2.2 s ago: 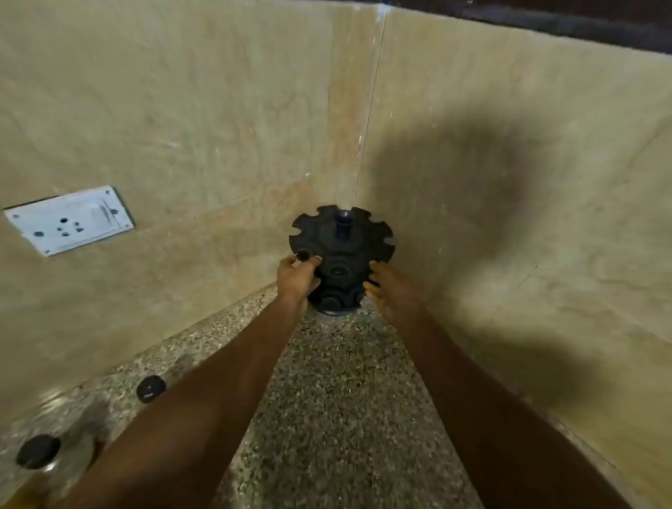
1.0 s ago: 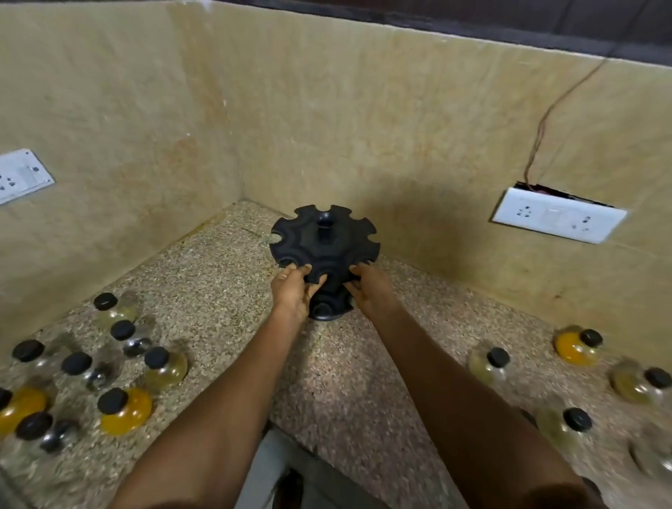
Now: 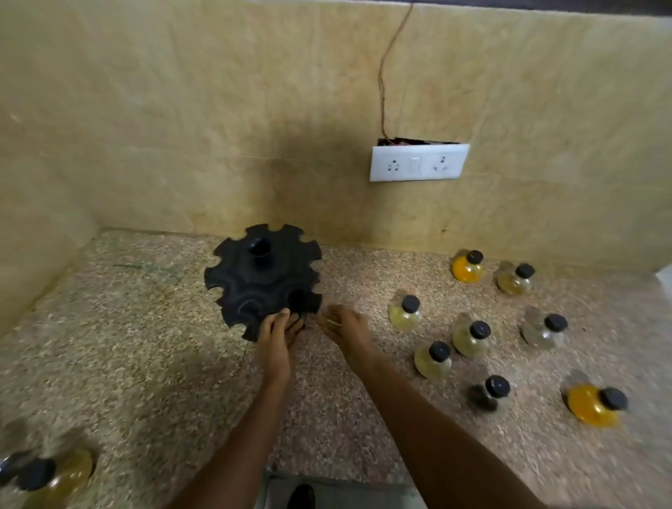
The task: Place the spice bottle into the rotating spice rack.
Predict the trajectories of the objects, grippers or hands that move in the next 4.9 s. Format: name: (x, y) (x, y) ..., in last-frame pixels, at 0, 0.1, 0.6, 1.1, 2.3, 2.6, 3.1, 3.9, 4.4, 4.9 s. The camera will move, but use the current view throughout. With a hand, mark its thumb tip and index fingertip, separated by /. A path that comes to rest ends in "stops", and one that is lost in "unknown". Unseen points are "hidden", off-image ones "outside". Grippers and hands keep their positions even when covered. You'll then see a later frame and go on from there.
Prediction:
pale yellow spice bottle: (433, 360) (433, 360) (433, 360) (435, 351) (318, 330) (313, 329) (301, 343) (283, 362) stops
pale yellow spice bottle: (405, 313) (405, 313) (405, 313) (405, 313) (405, 313) (405, 313) (405, 313) (408, 315) (380, 316) (356, 328)
left hand: (287, 313)/(288, 309) (316, 324)/(313, 316) (386, 392)/(372, 343) (391, 393)/(375, 341) (319, 325)/(298, 303) (310, 322)/(296, 301) (343, 320)/(330, 298) (393, 368)/(371, 320) (336, 301)/(321, 284) (310, 323)/(300, 291)
right hand: (335, 307)/(324, 309) (351, 328)/(342, 328) (409, 371)/(428, 377) (419, 347)/(456, 352) (303, 342)/(317, 310) (297, 340)/(310, 313) (348, 352)/(352, 339) (395, 320)/(418, 307) (365, 328)/(388, 304) (342, 343)/(364, 312)

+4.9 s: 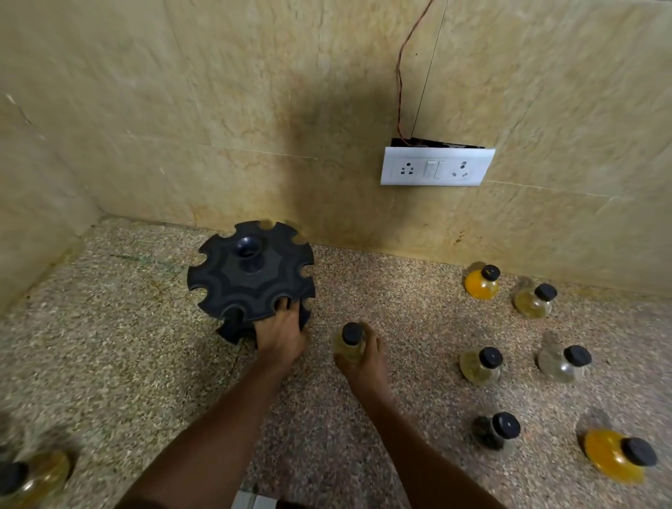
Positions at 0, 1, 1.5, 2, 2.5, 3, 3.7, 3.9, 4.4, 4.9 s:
black rotating spice rack: (252, 278) (268, 300) (258, 297) (254, 294) (254, 294) (254, 294) (257, 295) stops
pale yellow spice bottle: (350, 343) (328, 352) (322, 350) (235, 376) stops
clear bottle of dark spice: (496, 430) (496, 430) (496, 430) (496, 430) (518, 444) (451, 391) (364, 363) (337, 358) (305, 354) (303, 355)
left hand: (301, 334)/(292, 298) (325, 347)/(306, 321) (322, 344)/(302, 316) (425, 408)/(415, 363) (450, 450)/(437, 384) (404, 391)/(402, 356) (303, 354)/(294, 347) (296, 358)/(294, 327) (319, 365)/(293, 329) (304, 358)/(286, 333)
right hand: (334, 358)/(360, 325) (306, 363)/(323, 329) (303, 364)/(324, 328) (428, 417)/(434, 408) (490, 438)/(537, 446) (436, 393)/(469, 376) (355, 385)/(378, 348) (331, 383)/(347, 345) (298, 380)/(305, 345) (289, 372)/(299, 343)

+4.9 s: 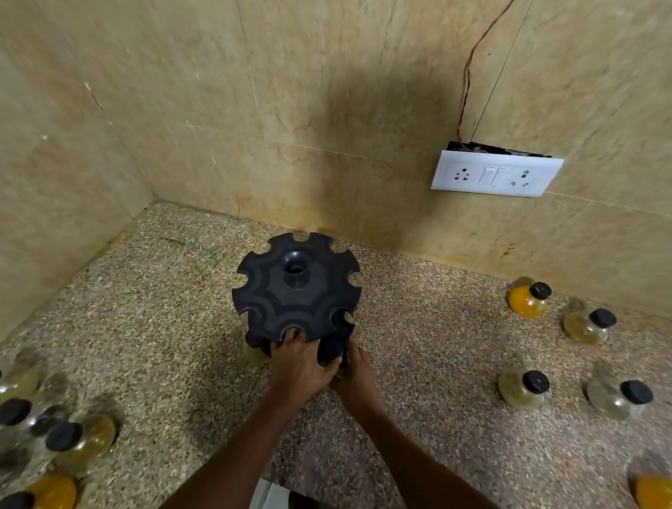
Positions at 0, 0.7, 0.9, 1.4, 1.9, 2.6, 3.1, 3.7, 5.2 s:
black rotating spice rack: (297, 293) (278, 292) (278, 292) (278, 292) (289, 293) (291, 296) (285, 296) (276, 298) (276, 298)
clear bottle of dark spice: (333, 353) (262, 366) stops
pale yellow spice bottle: (523, 387) (523, 387) (523, 387) (515, 382) (402, 349) (341, 356) (331, 354) hidden (350, 358)
orange spice bottle: (529, 300) (529, 300) (529, 300) (529, 300) (529, 300) (529, 300) (529, 300) (529, 300) (504, 320)
left hand: (339, 358)/(321, 331) (430, 392)/(415, 344) (449, 421)/(428, 358) (466, 428)/(435, 361) (365, 344)/(354, 316) (321, 355)/(317, 340) (332, 354)/(312, 318) (368, 354)/(353, 322) (467, 366)/(437, 327)
right hand: (322, 370)/(333, 342) (440, 394)/(441, 388) (489, 410)/(506, 423) (499, 375)/(535, 371) (389, 359)/(410, 339) (323, 368)/(338, 332) (315, 368)/(333, 333) (363, 375)/(381, 345) (486, 324)/(522, 315)

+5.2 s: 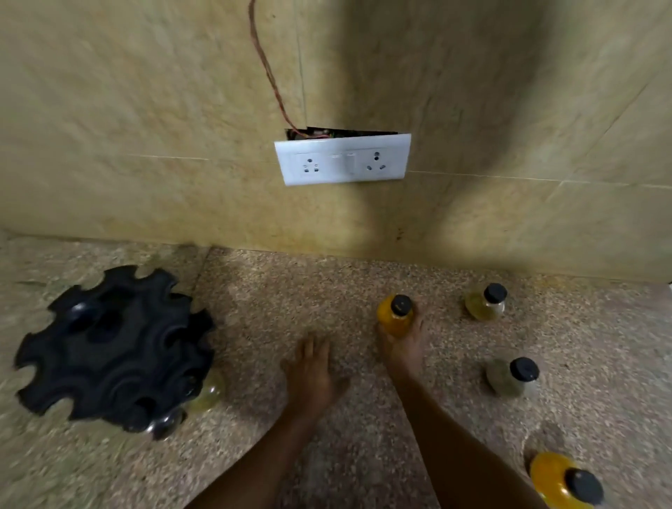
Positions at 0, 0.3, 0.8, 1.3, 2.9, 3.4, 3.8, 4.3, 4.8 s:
black rotating spice rack: (116, 346) (116, 346) (121, 347) (118, 350) (172, 364) (172, 364) (100, 356) (108, 351) (82, 364)
orange spice bottle: (396, 314) (340, 353) (234, 390) (201, 403) (188, 393) stops
orange spice bottle: (564, 482) (564, 482) (564, 482) (564, 482) (564, 482) (428, 450) (326, 426) (207, 399) (184, 406)
left hand: (355, 377)/(327, 335) (251, 364)/(230, 343) (191, 400)/(181, 388) (182, 411)/(160, 390) outside/(398, 438) (359, 466)/(341, 416) (201, 389)/(189, 368) (155, 427)/(146, 405) (164, 430)/(146, 394)
right hand: (376, 323)/(413, 305) (318, 373)/(352, 342) (202, 422)/(233, 369) (156, 437)/(187, 379) (530, 495)/outside unknown

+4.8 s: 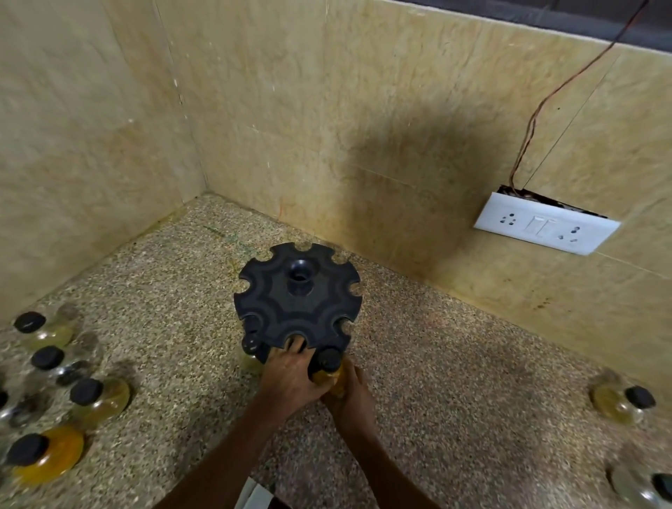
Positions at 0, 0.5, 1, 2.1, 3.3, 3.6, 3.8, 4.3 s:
black rotating spice rack: (298, 303) (295, 297) (297, 294) (323, 303) (323, 303) (303, 297) (294, 297) (300, 299)
orange spice bottle: (330, 372) (328, 367) (327, 366) (266, 368) stops
olive yellow spice bottle: (622, 402) (622, 402) (622, 402) (622, 402) (494, 404) (410, 384) (380, 372) (320, 370)
left hand: (332, 381)/(318, 347) (332, 369)/(317, 342) (335, 368)/(319, 352) (477, 450)/(460, 383) (433, 411)/(421, 371) (361, 356)/(355, 335) (328, 358)/(315, 360) (298, 360)/(291, 344)
right hand: (318, 387)/(338, 354) (320, 376)/(339, 349) (313, 372)/(339, 343) (519, 438)/(547, 426) (478, 401)/(504, 399) (394, 384)/(422, 373) (364, 378)/(390, 360) (302, 383)/(326, 351)

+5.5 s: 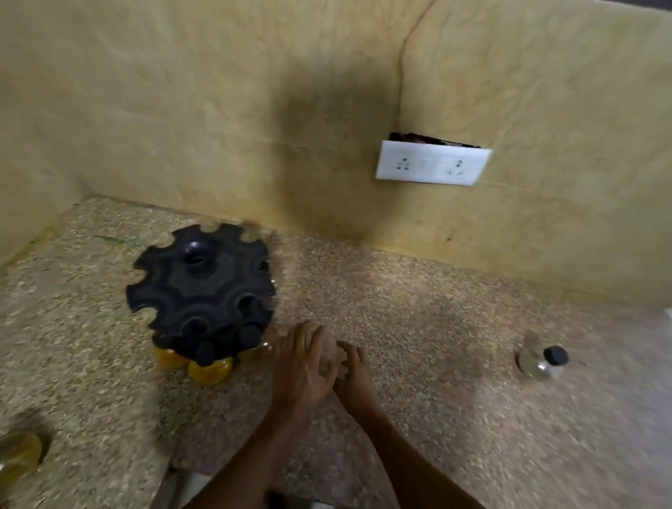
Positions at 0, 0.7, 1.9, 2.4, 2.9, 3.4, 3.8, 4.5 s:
black rotating spice rack: (202, 291) (202, 291) (202, 291) (217, 288) (219, 286) (216, 281) (230, 277) (230, 277)
clear bottle of whitish spice: (542, 361) (542, 361) (394, 327) (297, 312) (276, 319) (274, 319) (281, 320) (281, 320)
left hand: (334, 370)/(321, 332) (479, 415)/(454, 371) (359, 334)/(343, 316) (257, 324)/(244, 305) (273, 324)/(240, 303) (264, 322)/(239, 300) (198, 406)/(170, 398) outside
right hand: (327, 372)/(337, 345) (516, 399)/(530, 391) (380, 334)/(404, 312) (284, 328)/(301, 297) (266, 340)/(276, 303) (258, 344)/(281, 306) (250, 412)/(245, 408) (48, 483)/(55, 460)

